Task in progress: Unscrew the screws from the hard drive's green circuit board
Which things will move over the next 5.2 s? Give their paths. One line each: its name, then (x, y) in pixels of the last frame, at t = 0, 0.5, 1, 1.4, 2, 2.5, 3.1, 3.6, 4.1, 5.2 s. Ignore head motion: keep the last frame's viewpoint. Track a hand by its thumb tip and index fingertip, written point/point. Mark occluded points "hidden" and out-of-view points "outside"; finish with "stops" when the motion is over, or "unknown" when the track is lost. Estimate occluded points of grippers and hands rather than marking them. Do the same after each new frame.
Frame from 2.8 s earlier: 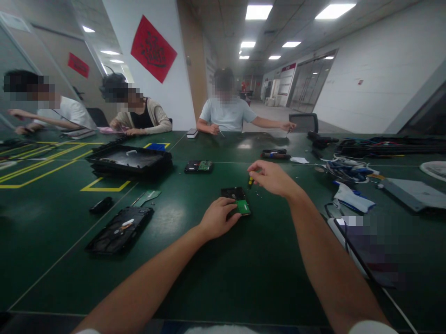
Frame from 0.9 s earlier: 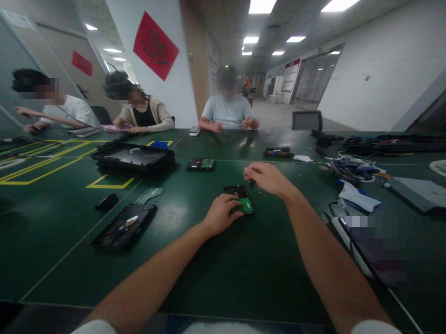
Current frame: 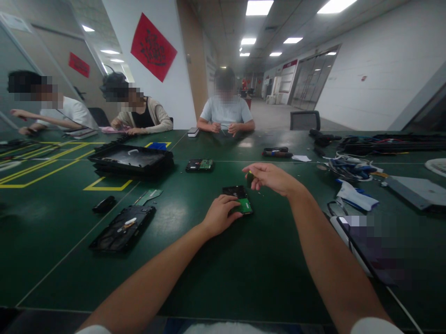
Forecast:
right hand: (249, 169)/(243, 172) (252, 167)/(247, 171) (249, 172)/(249, 175) (250, 168)/(250, 173) (251, 169)/(245, 171) (251, 168)/(251, 173) (249, 169)/(250, 166) (249, 173)/(245, 168) (250, 172)/(248, 170) (253, 171)/(253, 168)

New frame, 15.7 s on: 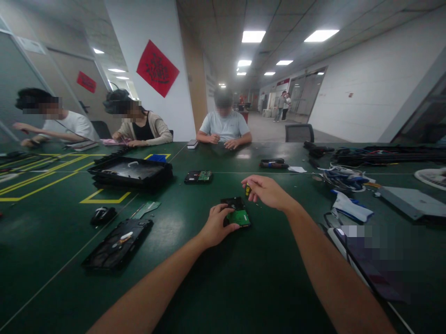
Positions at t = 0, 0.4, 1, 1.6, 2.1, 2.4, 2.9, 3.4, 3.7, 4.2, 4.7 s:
left hand: (237, 226)/(235, 210) (237, 226)/(235, 210) (237, 226)/(235, 210) (237, 225)/(235, 210) (237, 226)/(234, 210) (237, 226)/(234, 209) (237, 225)/(236, 210) (237, 225)/(236, 210) (239, 225)/(242, 213) (251, 249)/(248, 219) (253, 255)/(247, 217)
right hand: (248, 182)/(242, 185) (248, 181)/(247, 185) (249, 183)/(251, 185) (245, 183)/(245, 184) (244, 181)/(246, 181) (246, 183)/(246, 179) (249, 185)/(247, 179) (248, 189)/(248, 186) stops

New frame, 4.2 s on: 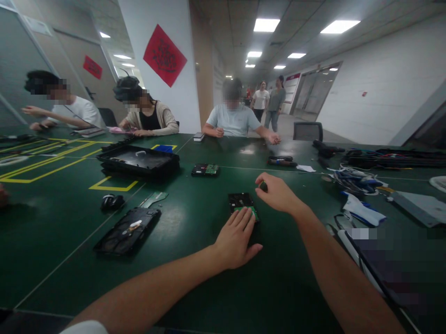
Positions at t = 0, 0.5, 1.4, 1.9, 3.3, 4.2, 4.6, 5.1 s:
left hand: (262, 246)/(260, 215) (264, 252)/(258, 214) (263, 245)/(257, 221) (272, 259)/(258, 222) (267, 254)/(259, 222) stops
right hand: (259, 188)/(258, 184) (258, 187)/(258, 183) (256, 185)/(260, 181) (265, 182)/(260, 178) (263, 179)/(262, 178) stops

